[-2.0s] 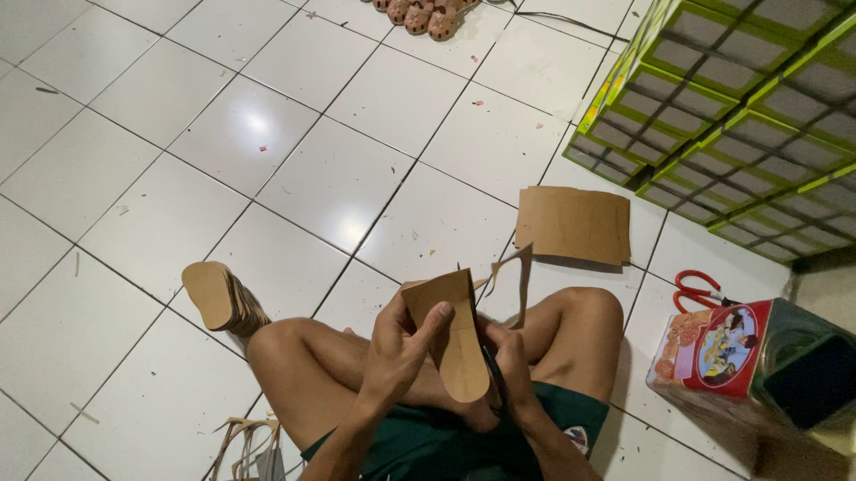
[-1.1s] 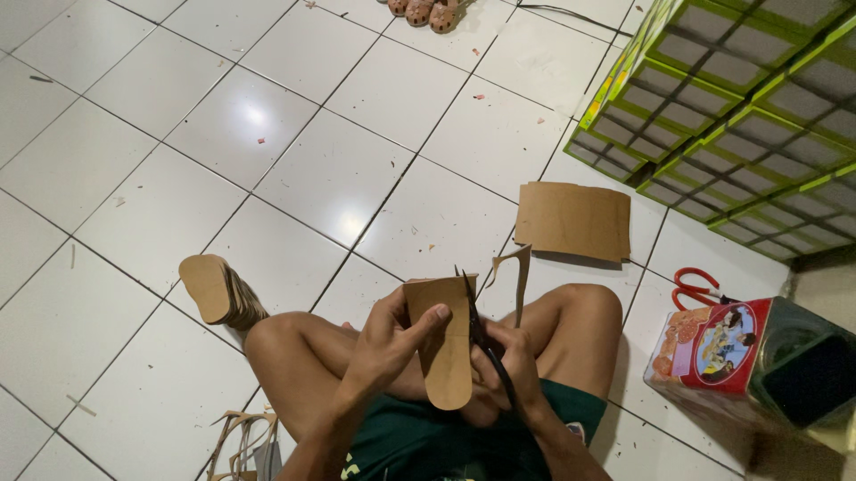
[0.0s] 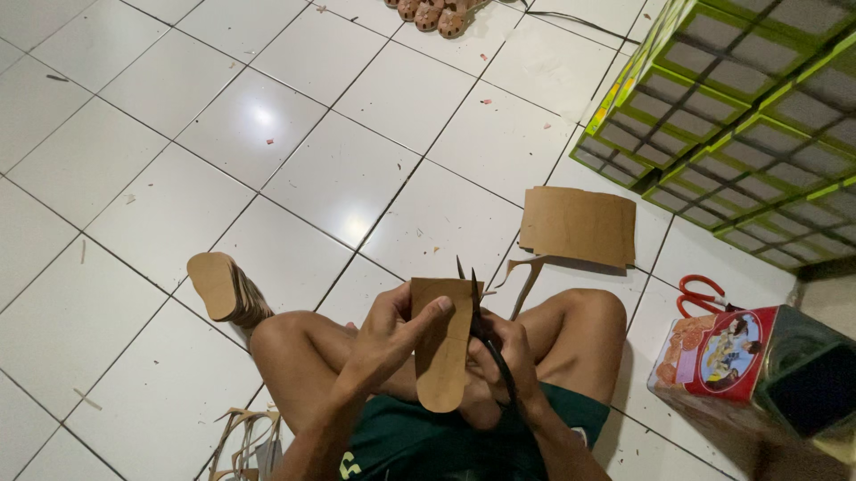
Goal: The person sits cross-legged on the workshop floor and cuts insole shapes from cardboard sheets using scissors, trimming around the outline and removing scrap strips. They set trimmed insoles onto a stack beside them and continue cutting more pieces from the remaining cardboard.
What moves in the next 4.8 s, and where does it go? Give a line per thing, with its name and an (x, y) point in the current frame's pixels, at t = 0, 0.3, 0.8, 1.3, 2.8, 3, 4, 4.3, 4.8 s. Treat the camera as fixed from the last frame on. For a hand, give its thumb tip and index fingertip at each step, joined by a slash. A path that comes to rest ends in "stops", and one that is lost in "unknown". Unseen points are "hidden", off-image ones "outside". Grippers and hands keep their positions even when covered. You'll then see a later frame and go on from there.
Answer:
black scissors: (481, 329) (481, 328) (482, 333) (469, 311) (476, 315) stops
cardboard insole: (441, 342) (438, 338) (427, 331) (416, 293) (412, 297) (410, 296) (406, 291) (406, 288) (404, 282)
cardboard sheet with cutouts: (526, 277) (528, 290) (523, 303) (515, 300) (456, 330) (451, 332) (444, 239) (444, 274) (444, 336)
left hand: (445, 304)/(445, 299) (447, 300)/(450, 296) (441, 300)/(440, 298) (435, 285)/(407, 252) (437, 292)/(421, 250) (437, 291)/(423, 250) (435, 290)/(442, 289) stops
right hand: (467, 337)/(459, 324) (469, 337)/(464, 330) (469, 340)/(465, 338) (456, 313)/(450, 310) (458, 321)/(452, 319) (462, 323)/(455, 321) (454, 318)/(454, 324) (458, 320)/(450, 319) (455, 326)/(453, 321)

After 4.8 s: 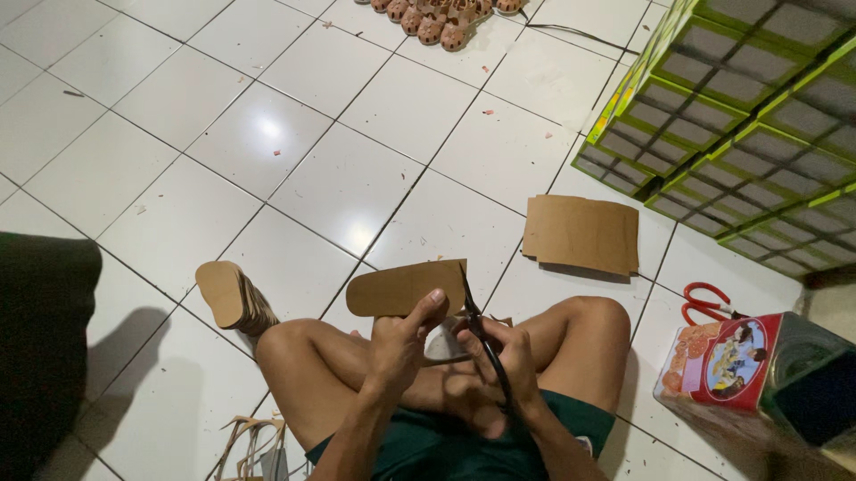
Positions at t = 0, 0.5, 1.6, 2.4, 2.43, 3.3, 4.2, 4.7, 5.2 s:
left hand: (435, 295)/(440, 295) (431, 295)/(438, 308) (431, 299)/(439, 302) (431, 296)/(429, 275) (430, 294)/(429, 280) (435, 297)/(442, 294) stops
right hand: (459, 333)/(457, 329) (450, 330)/(457, 336) (456, 331)/(455, 332) (457, 336)/(457, 335) (456, 336)/(456, 333) (458, 336)/(453, 327) (460, 340)/(461, 341) (462, 343)/(461, 346) (465, 347)/(468, 354)

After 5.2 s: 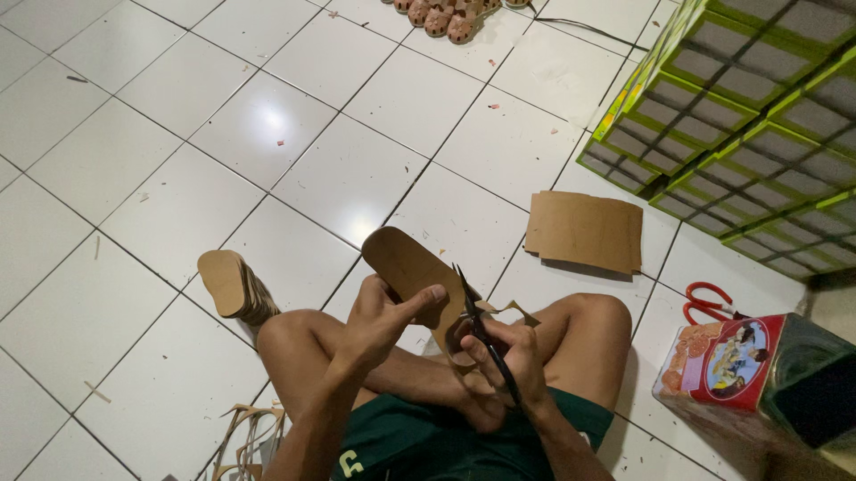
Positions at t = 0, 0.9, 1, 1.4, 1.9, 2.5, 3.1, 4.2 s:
black scissors: (479, 329) (482, 335) (482, 335) (483, 335) (503, 318) (501, 335) (498, 330) (447, 350)
cardboard insole: (411, 274) (413, 273) (413, 274) (413, 271) (403, 278) (447, 337) (450, 326) (232, 281)
cardboard sheet with cutouts: (452, 341) (452, 340) (452, 338) (451, 336) (451, 401) stops
left hand: (440, 294)/(437, 287) (440, 296)/(437, 289) (440, 296)/(437, 291) (438, 297)/(433, 291) (433, 286)/(434, 276) (449, 324)/(454, 313) (440, 322)/(436, 298) (210, 262)/(194, 256)
right hand: (466, 340)/(468, 348) (465, 349)/(468, 349) (468, 346)/(469, 350) (469, 348)/(471, 353) (481, 328)/(481, 314) (477, 364)/(474, 329) (470, 346)/(473, 319) (426, 358)/(429, 356)

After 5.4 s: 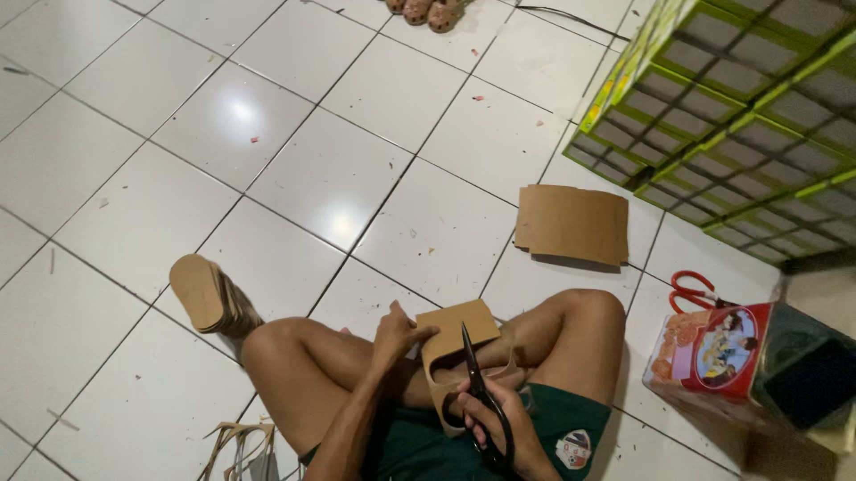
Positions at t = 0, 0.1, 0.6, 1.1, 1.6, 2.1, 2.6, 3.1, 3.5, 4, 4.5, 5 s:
black scissors: (479, 390) (486, 387) (495, 365) (495, 369) (529, 311) (521, 318) (474, 357) (482, 340) (479, 335) (482, 339) stops
cardboard sheet with cutouts: (459, 337) (467, 326) (465, 251) (455, 266) (484, 319) (462, 262) (447, 251) (464, 259) (467, 263) stops
left hand: (444, 324)/(406, 307) (450, 320)/(445, 305) (437, 272)/(434, 263) (424, 277)/(422, 261) (436, 315)/(434, 299) (443, 275)/(433, 266) (417, 270)/(398, 241) (427, 275)/(412, 244) (434, 280)/(418, 248) (430, 275)/(419, 246) (422, 271)/(414, 246) (425, 269)/(413, 241)
right hand: (463, 394)/(460, 395) (472, 395)/(468, 391) (469, 374)/(477, 355) (470, 373)/(478, 352) (513, 325)/(511, 299) (503, 317)/(510, 297) (459, 363)/(456, 349) (465, 346)/(461, 316) (462, 344)/(458, 325) (467, 347)/(467, 346) stops

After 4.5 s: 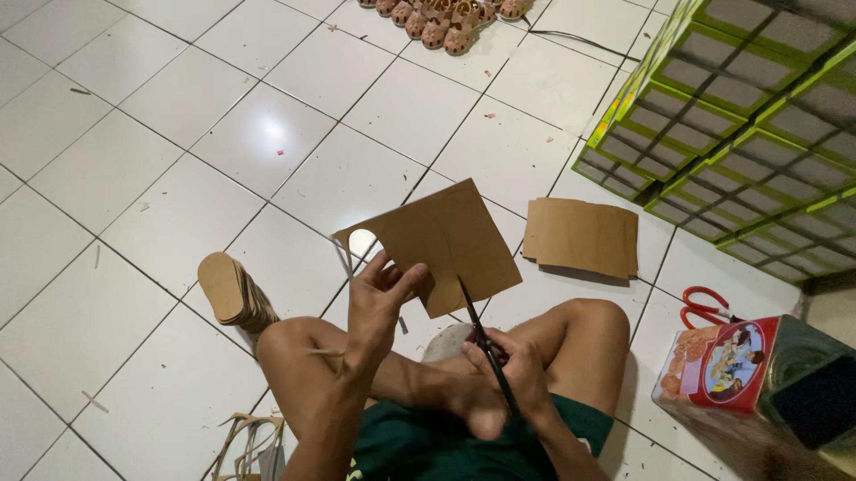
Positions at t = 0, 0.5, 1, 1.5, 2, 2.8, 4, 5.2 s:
cardboard sheet with cutouts: (445, 247) (445, 249) (460, 266) (462, 268) (458, 280) (459, 289) (462, 308) (463, 325)
left hand: (423, 270)/(418, 248) (426, 268)/(417, 243) (435, 287)/(422, 251) (439, 288)/(432, 270) (435, 285)/(433, 276) (441, 278)/(433, 278) (448, 294)/(442, 297) (454, 309)/(448, 305)
right hand: (466, 348)/(474, 346) (469, 346)/(473, 348) (470, 343)/(472, 350) (481, 349)/(472, 349) (474, 350)/(475, 342) (479, 354)/(474, 338) (483, 350)/(476, 338) (480, 351)/(486, 363)

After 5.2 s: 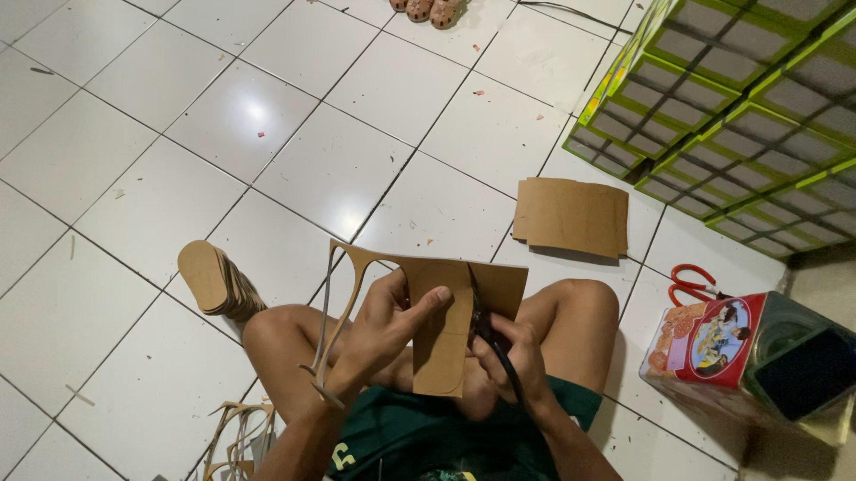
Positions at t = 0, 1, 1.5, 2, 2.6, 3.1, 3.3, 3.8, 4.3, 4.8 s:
black scissors: (483, 327) (486, 326) (488, 317) (468, 305) (478, 307) stops
cardboard sheet with cutouts: (453, 310) (447, 315) (443, 289) (422, 274) (425, 279) (421, 284) (418, 282) (415, 285) (413, 283) (408, 275)
left hand: (444, 294)/(438, 290) (453, 298)/(448, 296) (420, 269)/(437, 255) (435, 279)/(424, 257) (444, 290)/(417, 254) (443, 292)/(420, 251) (440, 286)/(418, 244) (441, 289)/(427, 253) (439, 289)/(431, 250) (442, 283)/(451, 284)
right hand: (471, 336)/(478, 346) (475, 338)/(476, 344) (471, 327)/(479, 340) (458, 314)/(457, 311) (461, 309)/(457, 306) (462, 315)/(463, 319) (458, 315)/(462, 323) (461, 312)/(459, 313) (462, 318)/(458, 312) (457, 314)/(454, 307)

